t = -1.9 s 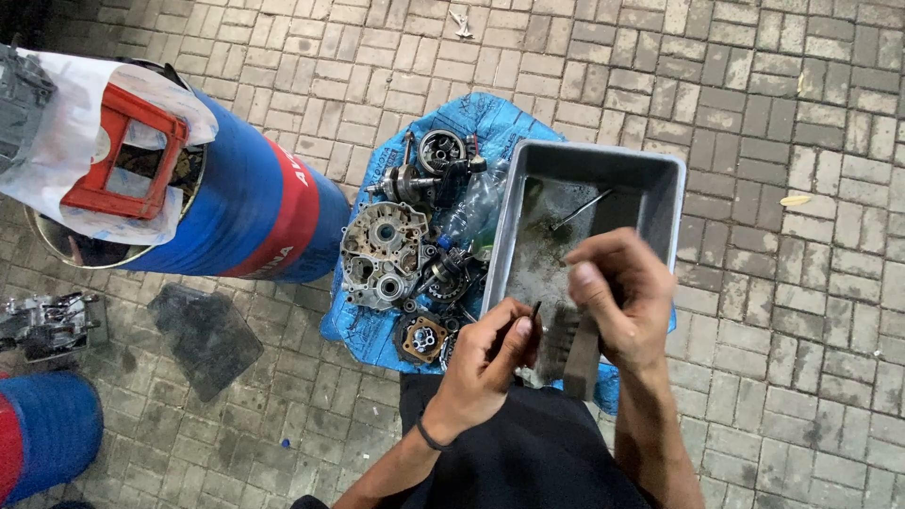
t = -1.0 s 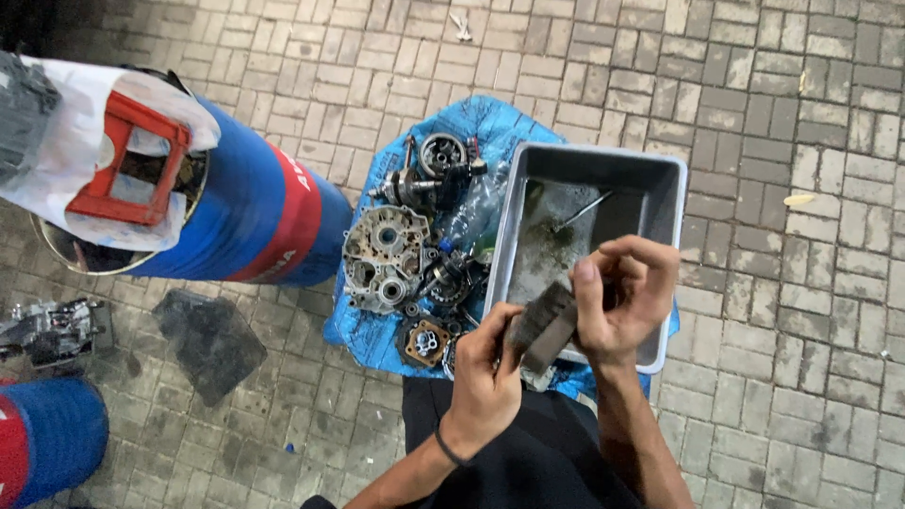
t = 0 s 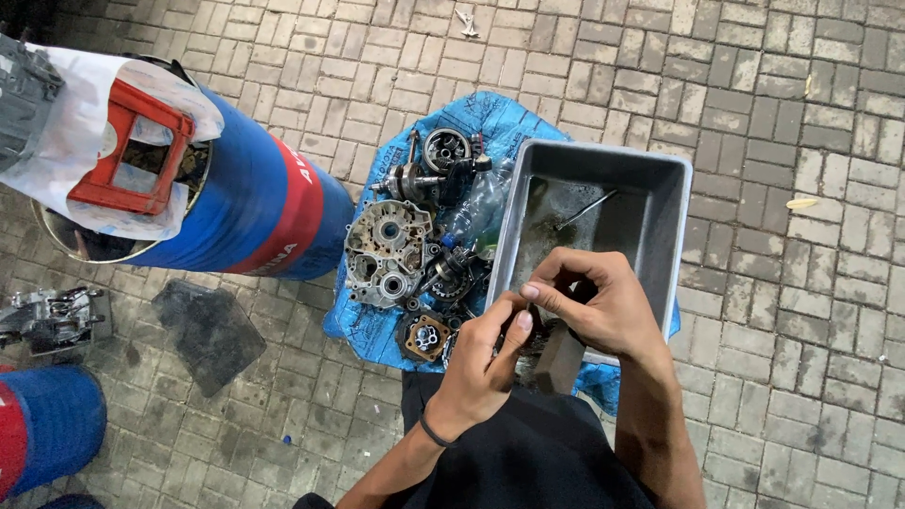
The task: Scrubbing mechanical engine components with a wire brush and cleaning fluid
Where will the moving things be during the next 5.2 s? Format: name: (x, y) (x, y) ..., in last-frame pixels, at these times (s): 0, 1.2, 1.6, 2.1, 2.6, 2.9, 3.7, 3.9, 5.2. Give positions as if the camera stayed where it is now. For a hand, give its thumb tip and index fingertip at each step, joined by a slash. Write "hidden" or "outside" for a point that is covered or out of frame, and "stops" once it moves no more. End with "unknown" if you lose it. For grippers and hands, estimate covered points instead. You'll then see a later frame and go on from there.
wooden wire brush: (568, 336) (582, 288) (608, 269) (631, 319) (588, 396) (581, 412) (610, 324) (605, 358) (626, 308)
small metal bolt: (526, 303) (517, 313) (517, 302) (523, 330) (536, 330) (542, 344) (553, 342) (546, 340) (545, 358)
left hand: (527, 315)/(544, 317) (519, 324)/(528, 326) (513, 316)/(522, 321) (516, 336)/(533, 328) (533, 333)/(532, 345) (526, 328)/(543, 339) (541, 342)/(548, 352) (540, 328)/(537, 351) (534, 343)/(544, 355)
right hand: (522, 287)/(534, 299) (601, 226)/(630, 220) (628, 212)/(664, 203) (614, 258)/(612, 248) (545, 337)/(542, 329) (555, 358)/(549, 334) (599, 275)/(621, 254) (599, 287)/(625, 254) (630, 249)/(653, 238)

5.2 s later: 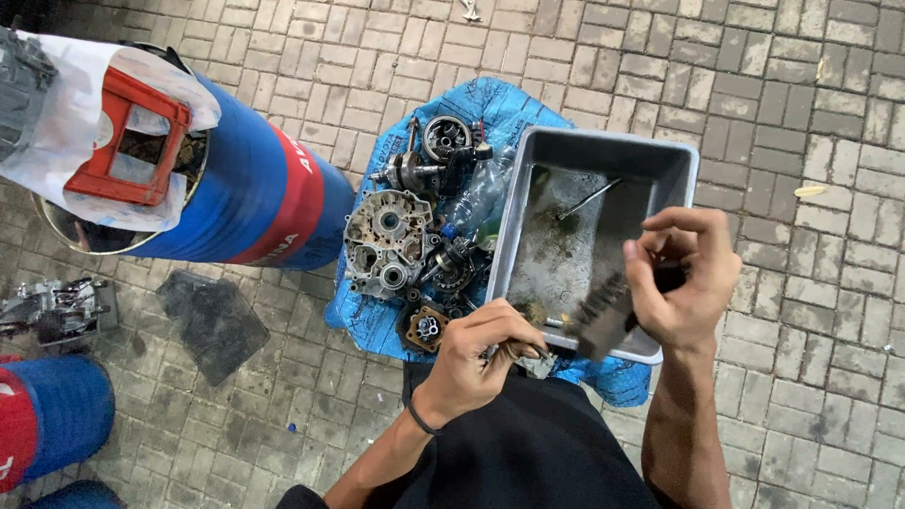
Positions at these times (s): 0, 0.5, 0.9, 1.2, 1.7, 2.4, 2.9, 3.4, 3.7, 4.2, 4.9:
wooden wire brush: (626, 301) (588, 399) (600, 334) (564, 365) (564, 401) (595, 432) (629, 344) (615, 420) (637, 391) (626, 422) (611, 420)
small metal bolt: (543, 352) (548, 344) (528, 318) (524, 312) (531, 335) (558, 356) (567, 376) (569, 371) (564, 370) (555, 364) (555, 341)
left hand: (533, 337)/(543, 348) (519, 340)/(549, 341) (523, 309)/(528, 316) (518, 308)/(521, 314) (527, 330)/(532, 327) (553, 338)/(559, 345) (533, 361)/(565, 372) (553, 353)/(567, 364) (531, 347)/(561, 361) (542, 343)/(556, 354) (547, 334)/(551, 333)
right hand: (630, 240)/(654, 229) (580, 334)/(594, 318) (577, 283)/(578, 269) (527, 310)/(519, 307) (546, 333)/(542, 324) (583, 367)/(608, 349) (646, 277)/(693, 268) (621, 346)/(674, 338) (648, 308)/(705, 300) (587, 346)/(581, 342) (566, 355)/(565, 357)

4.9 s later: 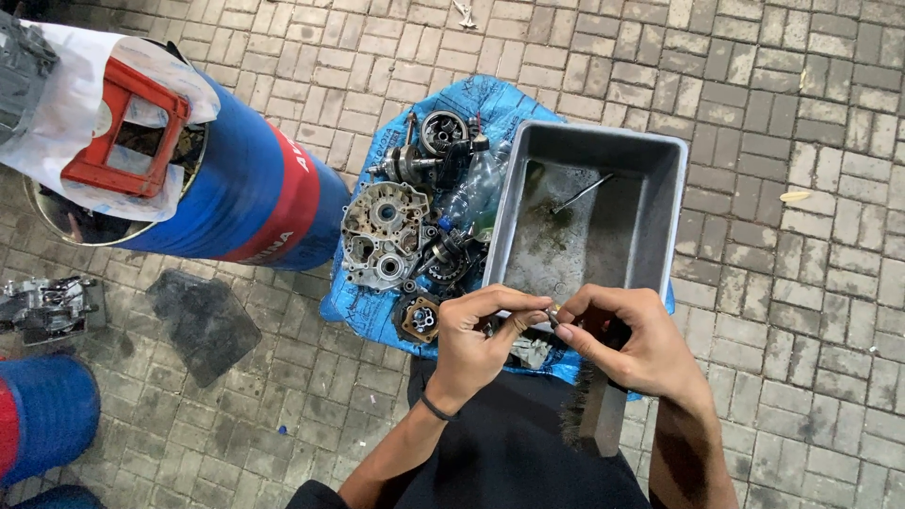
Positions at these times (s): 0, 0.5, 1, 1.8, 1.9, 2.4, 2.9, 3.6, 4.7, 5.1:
wooden wire brush: (605, 389) (622, 296) (579, 361) (624, 290) (581, 364) (628, 292) (588, 380) (623, 298) (573, 369) (603, 326)
small metal bolt: (552, 312) (557, 330) (554, 323) (548, 334) (547, 321) (545, 328) (536, 300) (551, 335) (541, 321) (554, 327)
left hand: (544, 305)/(548, 303) (537, 317)/(550, 323) (539, 324)/(554, 327) (535, 325)/(544, 324) (536, 315)/(544, 314) (536, 314)/(544, 313) (522, 287)/(531, 282) (535, 328)/(541, 327) (535, 315)/(545, 321) (542, 319)/(553, 323)
right hand: (562, 328)/(560, 330) (629, 230)/(674, 214) (566, 302)/(591, 295) (639, 225)/(700, 207) (589, 302)/(616, 285) (656, 219)/(688, 207) (549, 308)/(542, 312) (625, 236)/(675, 203) (546, 324)/(570, 322) (604, 259)/(628, 243)

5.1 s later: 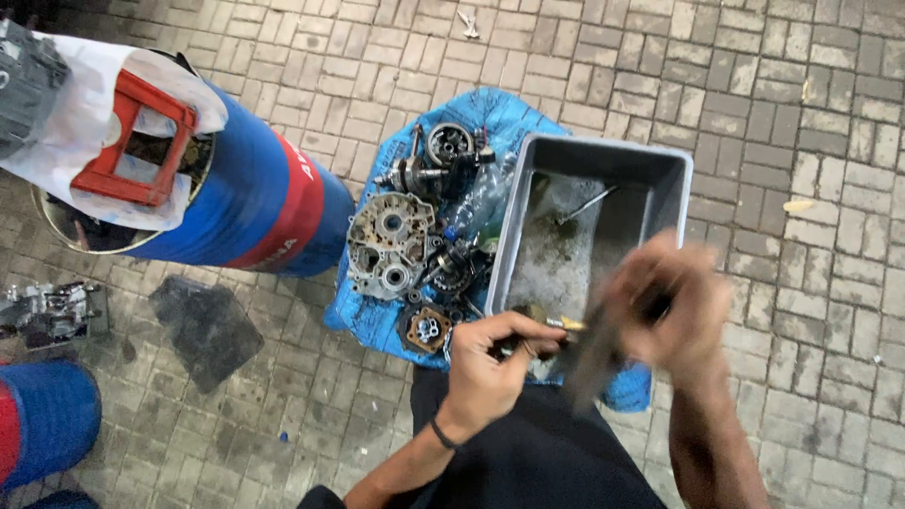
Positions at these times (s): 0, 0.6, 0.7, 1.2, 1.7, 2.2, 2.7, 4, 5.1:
wooden wire brush: (611, 339) (610, 399) (603, 399) (607, 394) (590, 359) (616, 333) (618, 322) (597, 342) (643, 283)
small metal bolt: (561, 339) (549, 320) (548, 318) (552, 326) (562, 336) (555, 329) (564, 333) hidden (562, 322)
left hand: (550, 331)/(561, 335) (538, 305)/(541, 297) (537, 305)/(540, 299) (545, 313)/(550, 311) (540, 334)/(554, 332) (547, 322)/(552, 323) (555, 328)/(562, 329) (571, 339)/(566, 336) (561, 334)/(568, 345)
right hand: (613, 272)/(637, 257) (562, 326)/(563, 339) (561, 327)/(562, 338) (601, 319)/(623, 268) (597, 295)/(598, 312) (636, 264)/(657, 244) (633, 257)/(656, 237) (642, 288)/(649, 286) (691, 221)/(722, 231)

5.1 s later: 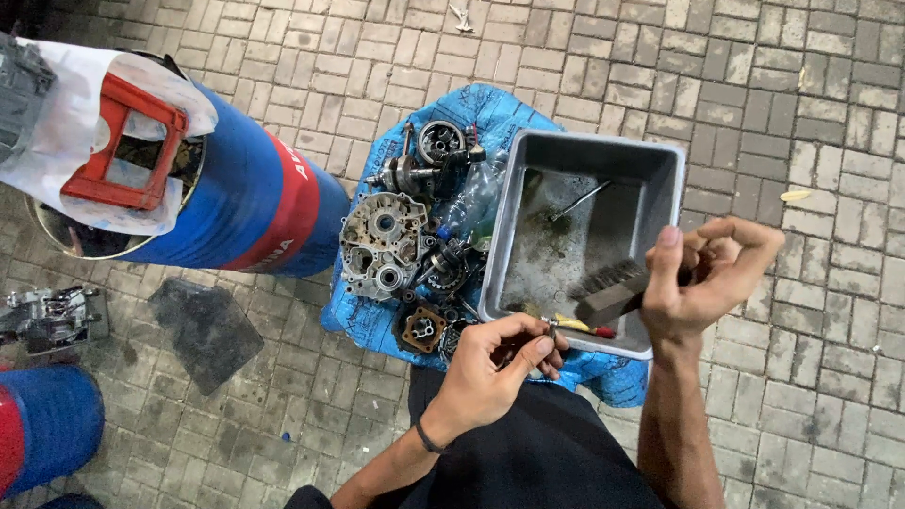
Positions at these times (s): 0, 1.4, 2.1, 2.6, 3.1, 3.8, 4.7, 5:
wooden wire brush: (631, 287) (598, 312) (645, 302) (643, 324) (653, 353) (582, 375) (628, 308) (612, 336)
left hand: (550, 340)/(558, 350) (545, 345)/(555, 356) (495, 286)/(505, 311) (532, 241)/(531, 236) (531, 194)/(533, 201) (566, 318)/(568, 303) (548, 343)/(555, 371) (557, 349)/(547, 385)
right hand: (677, 224)/(707, 234) (641, 247)/(676, 252) (676, 234)/(685, 245) (654, 279)/(653, 284) (668, 308)/(663, 314) (561, 312)/(566, 302) (668, 259)/(653, 272) (663, 272)/(658, 267)

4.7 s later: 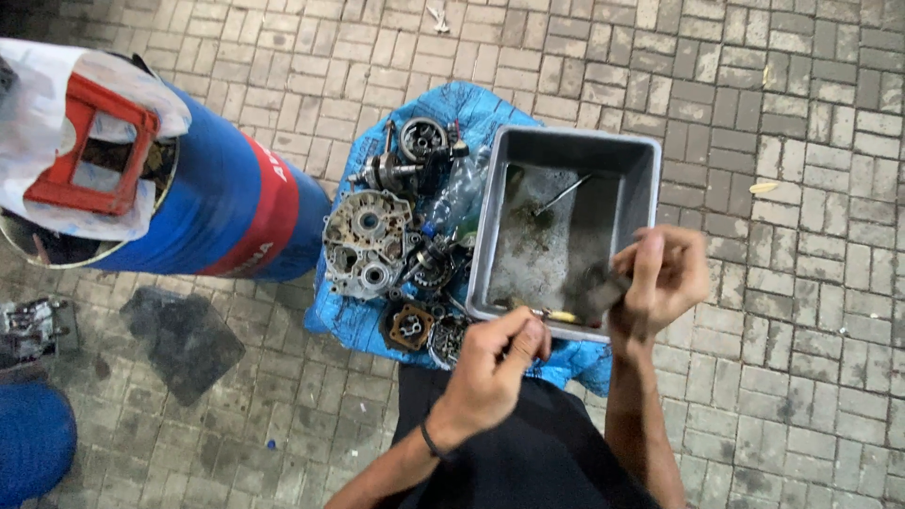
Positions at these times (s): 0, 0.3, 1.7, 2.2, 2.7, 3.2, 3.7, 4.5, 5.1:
wooden wire brush: (619, 294) (605, 322) (563, 376) (583, 356) (624, 317) (589, 373) (617, 309) (590, 390) (604, 305)
small metal bolt: (544, 320) (550, 326) (538, 322) (547, 335) (550, 340) (551, 331) (547, 334) (548, 318) (534, 332)
left hand: (543, 332)/(550, 359) (552, 336)/(543, 373) (541, 327)/(534, 332) (545, 335)/(548, 360) (544, 345)/(547, 356) (546, 336)/(551, 353) (539, 338)/(546, 373) (542, 327)/(547, 353) (524, 338)/(526, 371)
right hand: (657, 244)/(642, 258) (653, 257)/(648, 252) (541, 314)/(548, 323) (580, 294)/(568, 296) (671, 256)/(660, 264) (660, 307)/(659, 300) (672, 253)/(673, 262) (550, 322)/(545, 314) (666, 243)/(663, 239)

